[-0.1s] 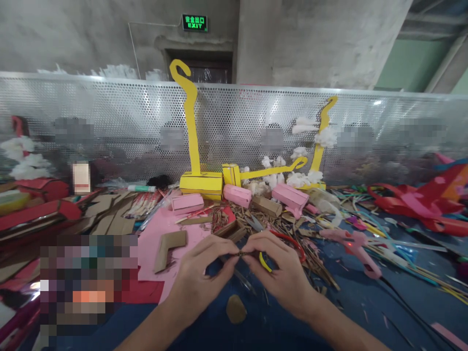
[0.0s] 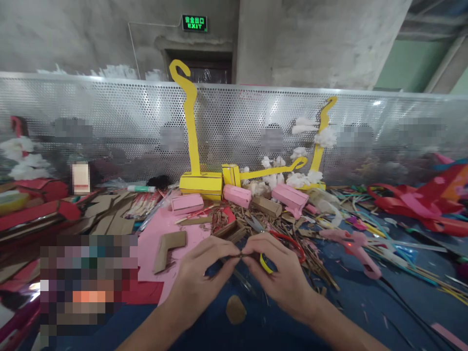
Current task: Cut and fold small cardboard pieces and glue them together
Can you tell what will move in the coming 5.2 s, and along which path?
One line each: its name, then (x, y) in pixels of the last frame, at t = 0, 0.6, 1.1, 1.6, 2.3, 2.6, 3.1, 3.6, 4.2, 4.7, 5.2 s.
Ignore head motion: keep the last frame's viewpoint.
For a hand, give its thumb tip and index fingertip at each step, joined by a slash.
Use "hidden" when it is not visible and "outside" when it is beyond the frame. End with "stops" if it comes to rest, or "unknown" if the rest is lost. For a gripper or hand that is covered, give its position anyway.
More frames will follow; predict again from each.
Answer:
small flat brown cardboard piece: (241, 255) (240, 252) (240, 254) (238, 251) (236, 255) (238, 255) (242, 264) (243, 272) (244, 280) (238, 259) (252, 231)
long open brown cardboard box: (231, 233) (231, 233) (231, 233) (231, 233) (231, 233) (231, 233) (231, 233) (231, 233) (231, 233) (231, 233) (222, 242)
left hand: (232, 258)/(239, 257) (231, 255)/(238, 256) (233, 256)/(239, 256) (229, 253)/(235, 254) (230, 254)/(235, 258) (235, 255)/(237, 255) (241, 268)/(240, 280) (245, 274)/(243, 301) (248, 283)/(229, 330) (243, 267)/(238, 292) (218, 253)/(211, 239)
right hand: (248, 256)/(245, 256) (250, 255)/(245, 256) (248, 257)/(243, 257) (249, 253)/(244, 254) (244, 257)/(241, 258) (242, 263)/(245, 272) (243, 278)/(252, 293) (245, 273)/(236, 312) (243, 265)/(238, 298) (238, 258)/(237, 268) (253, 235)/(252, 240)

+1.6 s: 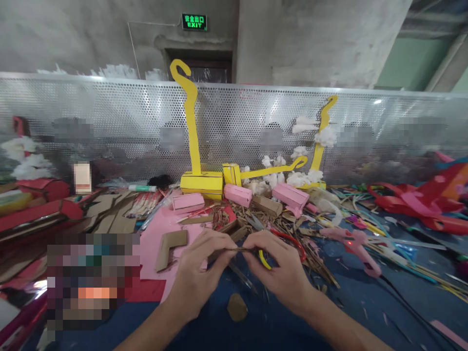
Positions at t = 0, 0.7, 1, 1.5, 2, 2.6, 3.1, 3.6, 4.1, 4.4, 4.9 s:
small flat brown cardboard piece: (239, 250) (237, 253) (238, 254) (242, 263) (243, 270) (245, 278) (239, 258) (253, 230) (243, 240) (241, 247) (243, 244)
long open brown cardboard box: (233, 232) (233, 232) (233, 232) (233, 232) (233, 232) (233, 232) (233, 232) (223, 241) (223, 242) (224, 246) (226, 244)
left hand: (230, 252)/(235, 252) (231, 252)/(236, 257) (236, 253)/(238, 254) (242, 267)/(240, 278) (246, 272)/(243, 299) (248, 281)/(230, 327) (243, 265)/(238, 290) (219, 252)/(212, 238) (226, 252)/(230, 227) (229, 257)/(233, 231) (226, 253)/(233, 228)
right hand: (250, 252)/(245, 253) (244, 256)/(242, 257) (243, 261)/(245, 270) (244, 276)/(253, 291) (245, 271)/(237, 309) (244, 263)/(239, 295) (239, 256)/(238, 267) (253, 234)/(252, 239) (248, 243)/(249, 252) (243, 246)/(253, 260) (247, 243)/(253, 255)

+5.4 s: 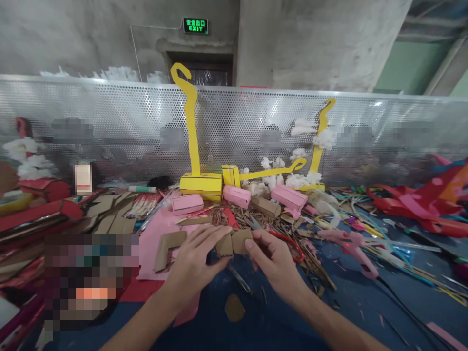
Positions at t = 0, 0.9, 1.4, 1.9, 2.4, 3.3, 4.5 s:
small flat brown cardboard piece: (242, 242) (248, 232) (246, 237) (250, 238) (245, 239) (238, 233) (239, 235)
long open brown cardboard box: (224, 244) (222, 241) (213, 238) (216, 242) (232, 255) (237, 253) (237, 255)
left hand: (225, 253)/(230, 229) (228, 250)/(228, 226) (224, 242)/(213, 228) (221, 249)/(223, 223) (241, 278)/(232, 236) (232, 267)/(234, 243) (232, 267)/(234, 245)
right hand: (246, 241)/(246, 249) (255, 232)/(251, 237) (251, 234)/(250, 241) (252, 234)/(251, 242) (251, 235)/(251, 251) (254, 228)/(243, 231) (253, 228)/(247, 238)

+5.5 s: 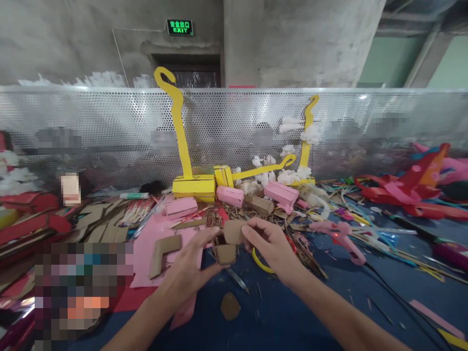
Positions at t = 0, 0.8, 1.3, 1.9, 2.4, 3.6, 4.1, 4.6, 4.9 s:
small flat brown cardboard piece: (235, 232) (215, 236) (203, 233) (199, 233) (201, 223) (197, 233) (196, 231) (203, 239) (203, 239)
long open brown cardboard box: (224, 251) (201, 260) stops
scissors with yellow and red handles: (255, 241) (256, 234) (259, 231) (248, 231) (245, 231) (232, 254) (231, 256) stops
left hand: (220, 259)/(217, 231) (214, 236)/(215, 225) (206, 230)/(200, 229) (199, 227)/(200, 226) (195, 227)/(201, 220) (208, 233)/(207, 235) (205, 229)/(206, 233) (212, 237)/(209, 254) (213, 234)/(210, 249)
right hand: (243, 227)/(245, 240) (253, 240)/(255, 235) (276, 241)/(268, 230) (242, 243)/(249, 231) (237, 243)/(243, 241) (219, 276)/(234, 271) (219, 282)/(234, 274) (216, 288)/(227, 268) (219, 281)/(230, 273)

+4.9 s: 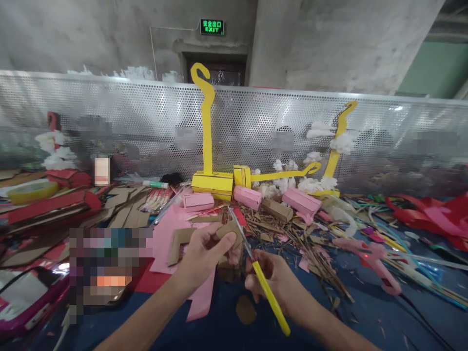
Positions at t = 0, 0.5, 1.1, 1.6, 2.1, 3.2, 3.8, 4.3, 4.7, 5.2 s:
small flat brown cardboard piece: (230, 236) (228, 231) (220, 224) (217, 222) (217, 217) (220, 227) (227, 236) (231, 237) (232, 243) (233, 238)
scissors with yellow and red handles: (254, 260) (260, 255) (258, 250) (259, 248) (257, 250) (251, 262) (253, 267) (254, 265) (254, 268) (260, 263)
left hand: (241, 233)/(235, 247) (231, 225)/(230, 239) (224, 223)/(218, 227) (219, 221)/(222, 217) (222, 222)/(218, 210) (228, 225)/(223, 241) (238, 235)/(227, 253) (240, 242)/(234, 256) (240, 245)/(237, 257) (240, 241)/(235, 256)
right hand: (239, 282)/(249, 275) (243, 265)/(255, 271) (245, 271)/(252, 260) (250, 266)/(253, 262) (251, 265)/(251, 268) (237, 286)/(248, 278) (237, 289)/(250, 276) (238, 287)/(243, 257) (236, 287)/(244, 266) (240, 273)/(251, 273)

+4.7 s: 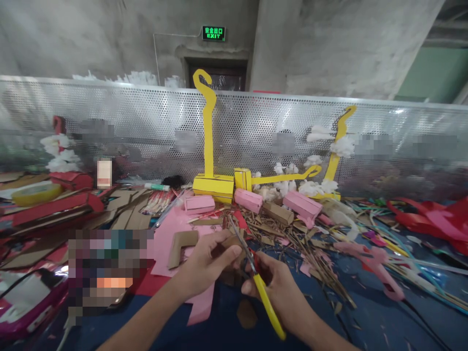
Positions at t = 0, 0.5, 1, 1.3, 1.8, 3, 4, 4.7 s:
small flat brown cardboard piece: (233, 247) (234, 241) (230, 236) (243, 256) (258, 240) (257, 247) (258, 250) (258, 251)
long open brown cardboard box: (231, 274) (231, 274) (231, 274) (231, 274) (239, 243) (252, 247) (258, 248) (257, 251)
scissors with yellow and red handles: (255, 272) (261, 266) (276, 240) stops
left hand: (241, 248)/(238, 260) (241, 244)/(236, 259) (232, 239)/(231, 226) (243, 259)/(241, 262) (230, 257)/(241, 242) (235, 257)/(248, 235) (245, 264)/(249, 238) (246, 265)/(250, 240)
right hand: (237, 291)/(245, 270) (241, 277)/(252, 277) (283, 242)/(286, 246) (255, 260)/(248, 256) (265, 241)/(261, 257) (261, 249)/(272, 270) (261, 252)/(273, 275) (261, 250)/(268, 272)

